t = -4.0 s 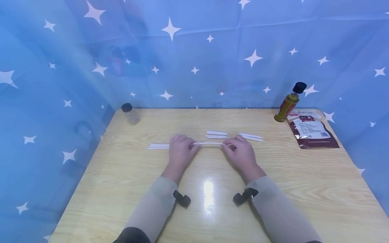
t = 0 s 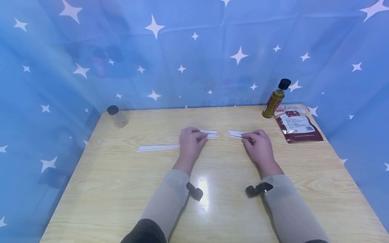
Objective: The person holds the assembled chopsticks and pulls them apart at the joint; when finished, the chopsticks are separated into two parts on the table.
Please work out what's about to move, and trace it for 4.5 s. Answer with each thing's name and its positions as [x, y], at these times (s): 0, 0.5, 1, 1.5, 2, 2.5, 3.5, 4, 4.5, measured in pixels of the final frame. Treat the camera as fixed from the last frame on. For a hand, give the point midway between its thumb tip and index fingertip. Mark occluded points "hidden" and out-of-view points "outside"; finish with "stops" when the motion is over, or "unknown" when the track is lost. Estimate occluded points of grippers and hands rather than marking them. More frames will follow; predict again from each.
left hand: [213, 137] [213, 137] [209, 138] [198, 140] [184, 143] [168, 144] [159, 144] stops
right hand: [248, 138] [245, 138] [230, 141] [214, 142] [202, 143] [190, 146] [178, 144] stops

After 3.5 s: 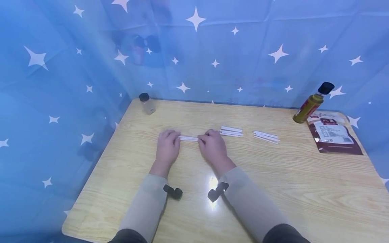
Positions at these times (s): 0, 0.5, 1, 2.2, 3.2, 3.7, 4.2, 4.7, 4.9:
white chopstick half: hidden hidden hidden [182, 139] [199, 140] [211, 141] [219, 143] [230, 142] [231, 140]
white chopstick half: [191, 140] [192, 140] [192, 141] [198, 141] [216, 142] [229, 143] [238, 146] [250, 146] [256, 144]
left hand: [185, 136] [184, 136] [185, 137] [190, 138] [205, 141] [217, 142] [224, 143] [235, 143] [237, 142]
right hand: [203, 139] [204, 139] [204, 139] [205, 142] [222, 143] [236, 145] [245, 147] [257, 148] [265, 147]

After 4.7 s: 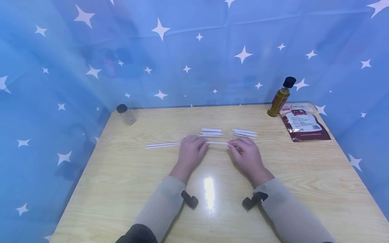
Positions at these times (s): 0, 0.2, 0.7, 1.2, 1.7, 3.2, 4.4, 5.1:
white chopstick half: [226, 144] [231, 141] [235, 141] [240, 139] stops
left hand: [213, 142] [215, 141] [215, 141] [216, 139] [217, 139] [214, 138] [210, 140] [196, 142]
right hand: [234, 145] [241, 143] [245, 142] [250, 140] [250, 141] [251, 140] [245, 141] [223, 140]

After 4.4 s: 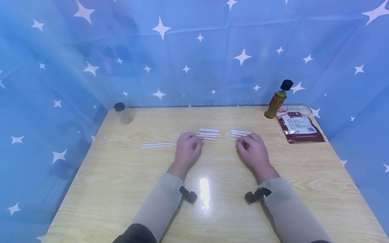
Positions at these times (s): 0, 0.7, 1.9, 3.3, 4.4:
left hand: [208, 141] [194, 141] [173, 144] [157, 148] [162, 148]
right hand: [243, 142] [221, 141] [190, 144] [184, 147] [186, 146]

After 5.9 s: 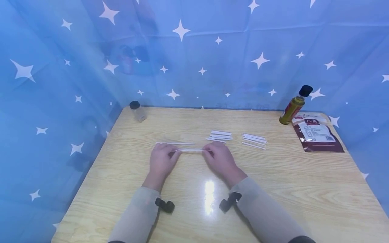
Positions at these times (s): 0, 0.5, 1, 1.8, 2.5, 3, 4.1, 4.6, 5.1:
white chopstick half: [183, 150] [187, 150] [190, 149] [196, 149] [203, 149] [212, 149] [220, 149] stops
white chopstick half: [200, 150] [204, 150] [208, 151] [214, 152] [223, 152] [233, 151] [241, 151] [241, 152] [246, 150]
left hand: [184, 150] [189, 150] [192, 150] [197, 149] [206, 149] [214, 149] [222, 149] [222, 149] [219, 148]
right hand: [207, 151] [212, 152] [215, 152] [220, 152] [230, 153] [239, 152] [249, 153] [250, 153] [255, 152]

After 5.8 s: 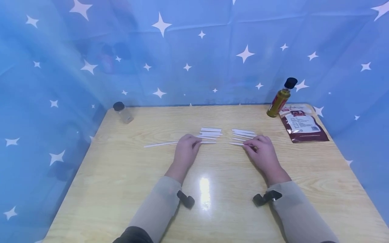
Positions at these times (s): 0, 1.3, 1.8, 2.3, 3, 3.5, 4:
left hand: [206, 142] [206, 143] [205, 143] [197, 147] [174, 148] [166, 148] [159, 146]
right hand: [249, 146] [247, 144] [237, 146] [222, 145] [215, 143] [209, 142] [193, 144]

